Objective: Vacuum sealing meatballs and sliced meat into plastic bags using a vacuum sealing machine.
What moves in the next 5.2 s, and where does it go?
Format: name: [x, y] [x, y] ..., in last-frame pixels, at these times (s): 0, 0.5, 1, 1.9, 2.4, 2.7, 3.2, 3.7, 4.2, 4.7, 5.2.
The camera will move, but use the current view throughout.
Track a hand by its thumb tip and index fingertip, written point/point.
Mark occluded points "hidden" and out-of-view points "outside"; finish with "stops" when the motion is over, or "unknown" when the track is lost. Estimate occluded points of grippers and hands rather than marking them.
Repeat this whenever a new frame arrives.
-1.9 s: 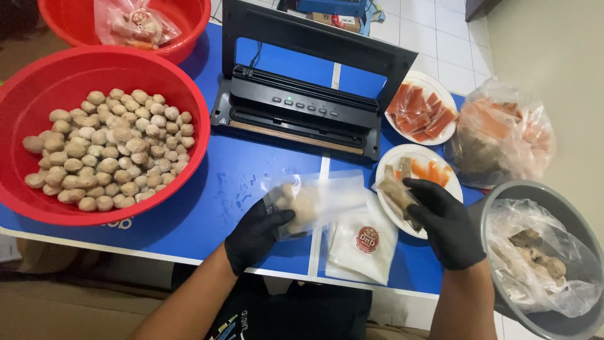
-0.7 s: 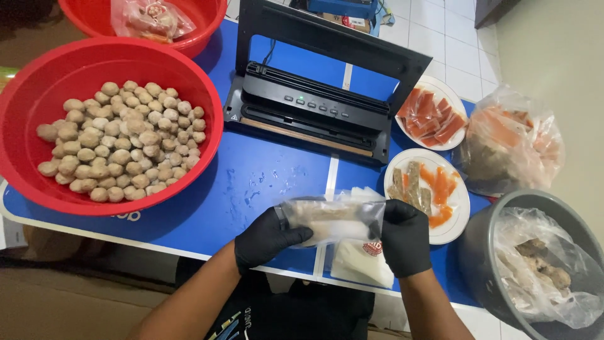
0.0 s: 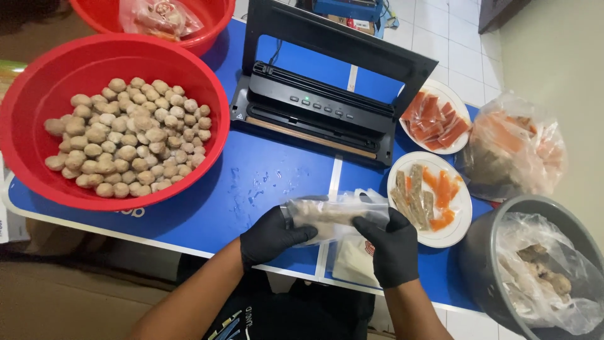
clear plastic bag with meatballs and red logo: [335, 220] [330, 219] [315, 185] [310, 196] [309, 196] [315, 198] [325, 216] [325, 212] [323, 213] [323, 218] [326, 222]
grey-brown meat strip: [324, 212] [320, 211] [299, 177] [294, 193] [295, 190] [301, 191] [312, 204] [311, 201] [309, 201] [308, 209] [313, 214]
red meat slice: hidden hidden hidden hidden [460, 122] [399, 188] [336, 225] [339, 220] [322, 223] [317, 230] [322, 234]
left hand: [314, 232]/[325, 205] [313, 228]/[322, 200] [297, 195]/[305, 181] [293, 208]/[298, 187] [286, 208]/[294, 187] [295, 214]/[305, 191] [305, 229]/[319, 199] [296, 218]/[304, 198] [295, 215]/[308, 191] [296, 222]/[307, 194] [310, 230]/[315, 196]
right hand: [354, 221]/[361, 203] [355, 215]/[349, 206] [444, 167]/[446, 166] [439, 131]/[449, 131] [461, 136]/[467, 127] [428, 187]/[423, 180] [370, 222]/[366, 208] [381, 225]/[366, 204] [346, 225]/[346, 212] [344, 228]/[345, 213] [341, 234]/[336, 226]

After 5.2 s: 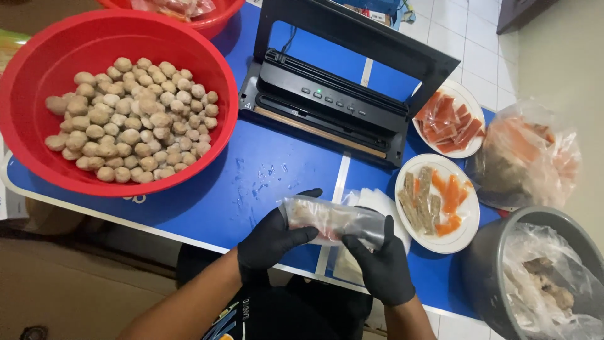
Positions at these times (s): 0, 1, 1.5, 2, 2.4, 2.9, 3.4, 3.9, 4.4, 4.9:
clear plastic bag with meatballs and red logo: [332, 223] [324, 212] [319, 201] [328, 205] [339, 223] [335, 213] [333, 213] [339, 210] [343, 209] [345, 207]
grey-brown meat strip: [319, 213] [312, 202] [306, 192] [315, 195] [323, 204] [320, 195] [317, 195] [324, 192] [328, 191] [330, 190]
red meat slice: [327, 235] [320, 223] [314, 212] [319, 214] [318, 223] [321, 212] [318, 212] [324, 209] stops
orange meat strip: hidden hidden [450, 185] [413, 203] [374, 238] [363, 228] [340, 227] [340, 229] [337, 229] [337, 225]
left hand: [315, 230]/[322, 196] [313, 218]/[318, 203] [313, 203]/[312, 188] [311, 219]/[319, 197] [311, 227]/[328, 207] [311, 218]/[328, 201] [307, 215]/[324, 198] [315, 210]/[338, 196] [317, 215]/[337, 199] [326, 236]/[342, 196]
right hand: [346, 237]/[341, 228] [426, 206]/[423, 194] [440, 192]/[453, 191] [421, 218]/[429, 201] [405, 238]/[396, 233] [375, 238]/[363, 221] [361, 225]/[363, 210] [379, 219]/[373, 222] [366, 228]/[383, 197] [369, 224]/[380, 199]

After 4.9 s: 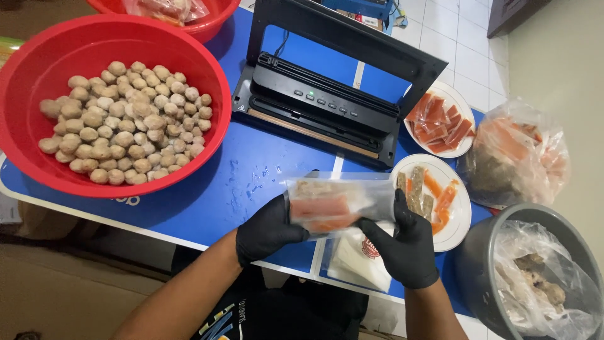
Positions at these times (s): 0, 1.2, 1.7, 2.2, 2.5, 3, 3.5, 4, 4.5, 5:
clear plastic bag with meatballs and red logo: [338, 205] [337, 207] [336, 208] [322, 189] [326, 216] [320, 239] [328, 210] [321, 210] [313, 175] [310, 159]
grey-brown meat strip: [323, 189] [325, 190] [324, 193] [311, 181] hidden hidden hidden hidden hidden hidden
red meat slice: [319, 206] [318, 209] [316, 211] [316, 198] [305, 212] hidden hidden hidden hidden hidden
orange meat strip: [330, 223] [320, 227] [318, 229] [319, 209] [305, 229] hidden hidden hidden hidden hidden
left hand: [319, 233]/[334, 194] [297, 221]/[334, 201] [297, 223]/[333, 199] [308, 193]/[313, 172] [298, 196]/[310, 204] [297, 201]/[321, 197] [304, 201]/[313, 186] [291, 178]/[297, 182] [297, 146]/[293, 148] [293, 127]/[290, 134]
right hand: [361, 222]/[372, 198] [357, 232]/[383, 190] [349, 232]/[346, 219] [374, 191]/[382, 184] [359, 204]/[371, 176] [344, 235]/[353, 228] [356, 210]/[359, 211] [349, 196]/[343, 204] [340, 156]/[339, 160] [338, 143]/[340, 151]

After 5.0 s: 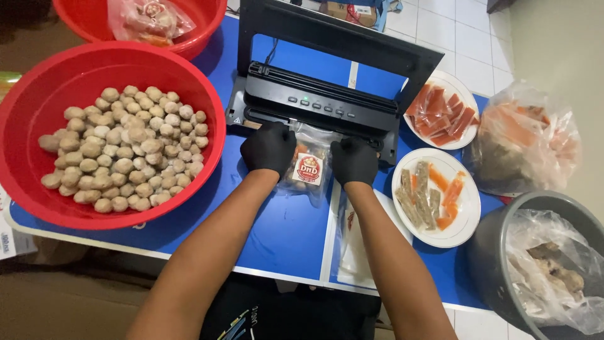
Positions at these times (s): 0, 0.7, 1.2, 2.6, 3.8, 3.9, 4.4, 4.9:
clear plastic bag with meatballs and red logo: [309, 162] [307, 160] [315, 159] [314, 146] [309, 163] stops
black and silver vacuum sealer lid: [338, 49] [338, 49] [338, 49] [317, 60] [307, 103] [307, 105] [307, 105] [313, 109]
left hand: [289, 133]/[286, 141] [289, 139]/[295, 128] [327, 184]/[321, 141] [343, 180]/[332, 144] [234, 164]/[243, 153] [207, 163]/[233, 152] [182, 171]/[219, 164] [285, 156]/[287, 148]
right hand: [336, 145]/[338, 152] [335, 146]/[337, 138] [336, 144]/[340, 137] [396, 92]/[401, 70] [372, 142]/[378, 113] [372, 140]/[378, 114] [370, 143]/[379, 115] [364, 153]/[368, 125]

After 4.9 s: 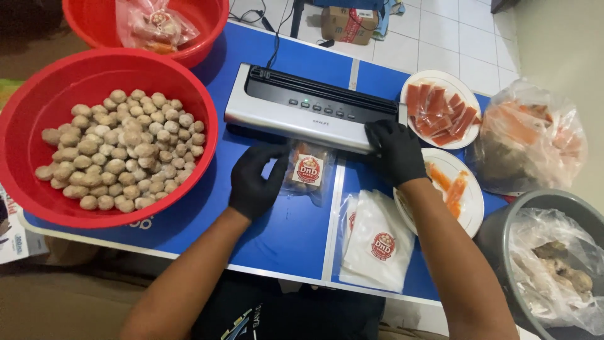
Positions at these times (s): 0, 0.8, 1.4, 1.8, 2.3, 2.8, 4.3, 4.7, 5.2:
left hand: [285, 158]/[286, 150] [281, 68]/[278, 63] [279, 64]/[273, 74] [276, 62]/[272, 73] [279, 61]/[276, 73] [276, 64]/[273, 74] [329, 124]/[324, 112] [293, 127]/[286, 116] [280, 145]/[274, 115]
right hand: [365, 155]/[369, 127] [371, 108]/[385, 89] [369, 107]/[379, 92] [369, 111]/[383, 97] [369, 110]/[382, 95] [368, 108]/[380, 94] [366, 121]/[376, 110] [366, 126]/[373, 118] [361, 136]/[372, 125]

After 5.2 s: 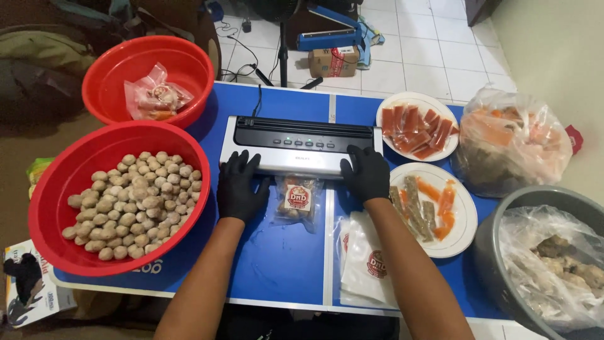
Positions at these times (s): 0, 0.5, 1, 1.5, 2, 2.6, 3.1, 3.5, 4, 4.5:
left hand: [267, 181]/[258, 155] [269, 183]/[259, 156] [280, 204]/[281, 196] [278, 209]/[274, 202] [273, 208]/[269, 226] [275, 209]/[270, 226] [275, 208]/[270, 225] [275, 209]/[271, 224] stops
right hand: [341, 161]/[351, 151] [339, 161]/[350, 151] [316, 202]/[320, 190] [312, 218]/[320, 213] [315, 216]/[326, 214] [318, 215]/[329, 214] [318, 215]/[329, 215] [318, 215]/[329, 216] [302, 211]/[319, 218] [306, 210]/[317, 223]

